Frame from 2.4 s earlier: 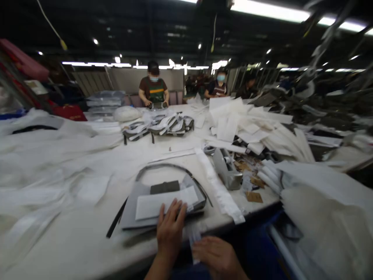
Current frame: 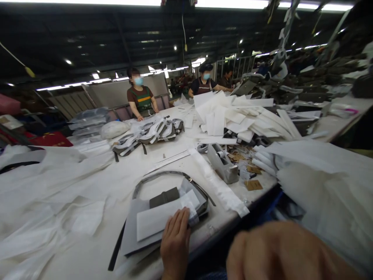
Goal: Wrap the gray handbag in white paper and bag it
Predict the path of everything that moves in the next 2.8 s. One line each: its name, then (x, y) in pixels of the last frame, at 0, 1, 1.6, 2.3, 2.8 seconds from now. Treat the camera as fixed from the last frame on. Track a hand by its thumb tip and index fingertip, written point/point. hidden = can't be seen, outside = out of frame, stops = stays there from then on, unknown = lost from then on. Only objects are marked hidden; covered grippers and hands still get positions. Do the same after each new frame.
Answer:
piece of clear tape: hidden hidden (227, 156) (235, 169) (241, 184)

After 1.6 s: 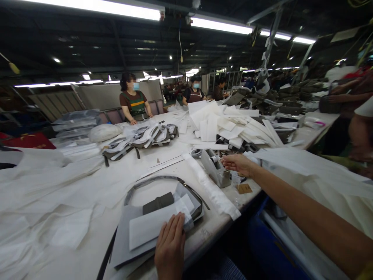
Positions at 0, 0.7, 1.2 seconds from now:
piece of clear tape: (220, 161) (227, 173) (232, 187)
right hand: (222, 157)/(222, 160) (230, 172)/(230, 174) (232, 182)/(233, 186)

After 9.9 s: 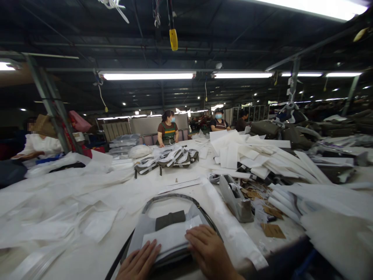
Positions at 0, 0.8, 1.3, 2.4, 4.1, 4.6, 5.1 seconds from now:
gray handbag with white padding: (170, 235) (162, 231) (160, 225) (159, 223) hidden hidden hidden
white paper strip: (195, 226) (212, 220) stops
white paper strip: hidden hidden hidden outside (160, 226) (159, 227) (158, 231)
left hand: (143, 261)/(158, 247) (149, 260)/(154, 240) (149, 261)/(147, 238) (143, 262)/(145, 241) unknown
right hand: (189, 249)/(182, 240) (182, 259)/(185, 248) (163, 260)/(163, 238) (204, 242)/(201, 236) (158, 219)/(164, 209) (161, 214)/(164, 213) (158, 208)/(161, 211)

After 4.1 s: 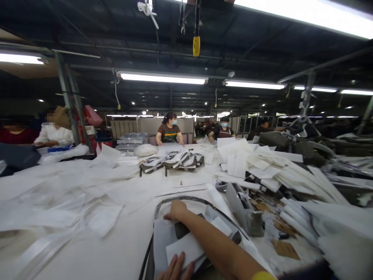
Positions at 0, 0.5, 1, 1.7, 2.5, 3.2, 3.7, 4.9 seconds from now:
white paper strip: (165, 229) (163, 230) (162, 234) (162, 229) (172, 259) (173, 268) (174, 262) outside
right hand: (163, 221)/(169, 212) (165, 216)/(168, 216) (163, 210)/(166, 213) (159, 201)/(160, 203) (181, 262)/(169, 265) outside (168, 237)/(169, 241) outside

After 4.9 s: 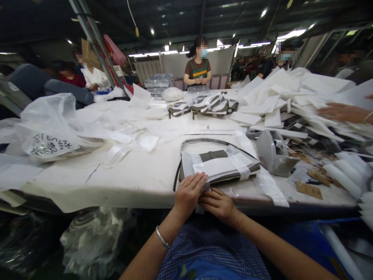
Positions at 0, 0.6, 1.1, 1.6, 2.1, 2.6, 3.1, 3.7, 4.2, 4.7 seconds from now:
white paper strip: (200, 183) (207, 209) (209, 209) (211, 201) (210, 203) (205, 170) (200, 167) stops
left hand: (201, 187)/(207, 176) (201, 185)/(207, 176) (202, 184)/(208, 174) (201, 186)/(208, 176) (202, 183)/(207, 177) (200, 186)/(205, 181) (200, 185)/(203, 183) (196, 182)/(204, 173) stops
right hand: (205, 205)/(199, 205) (216, 225)/(209, 226) (217, 220)/(210, 222) (220, 207)/(212, 208) (221, 212)/(212, 213) (206, 165)/(203, 166) (197, 163)/(198, 164) (197, 159)/(199, 159) (282, 142)/(284, 148) (281, 137)/(278, 140)

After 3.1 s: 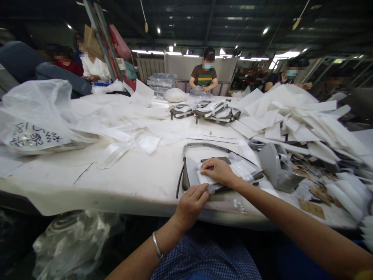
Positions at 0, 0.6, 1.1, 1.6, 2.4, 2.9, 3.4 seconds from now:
piece of clear tape: hidden hidden hidden (286, 158) (294, 193) (306, 189) (271, 190)
left hand: (206, 197)/(209, 194) (201, 193)/(210, 183) (202, 192)/(210, 182) (199, 191)/(209, 183) (205, 193)/(211, 182) (205, 193)/(210, 181) (202, 193)/(209, 180)
right hand: (202, 171)/(203, 172) (202, 167)/(204, 167) (290, 158)/(291, 164) (288, 152)/(285, 155) (299, 189)/(297, 194) (310, 193)/(311, 199) (277, 194)/(276, 193)

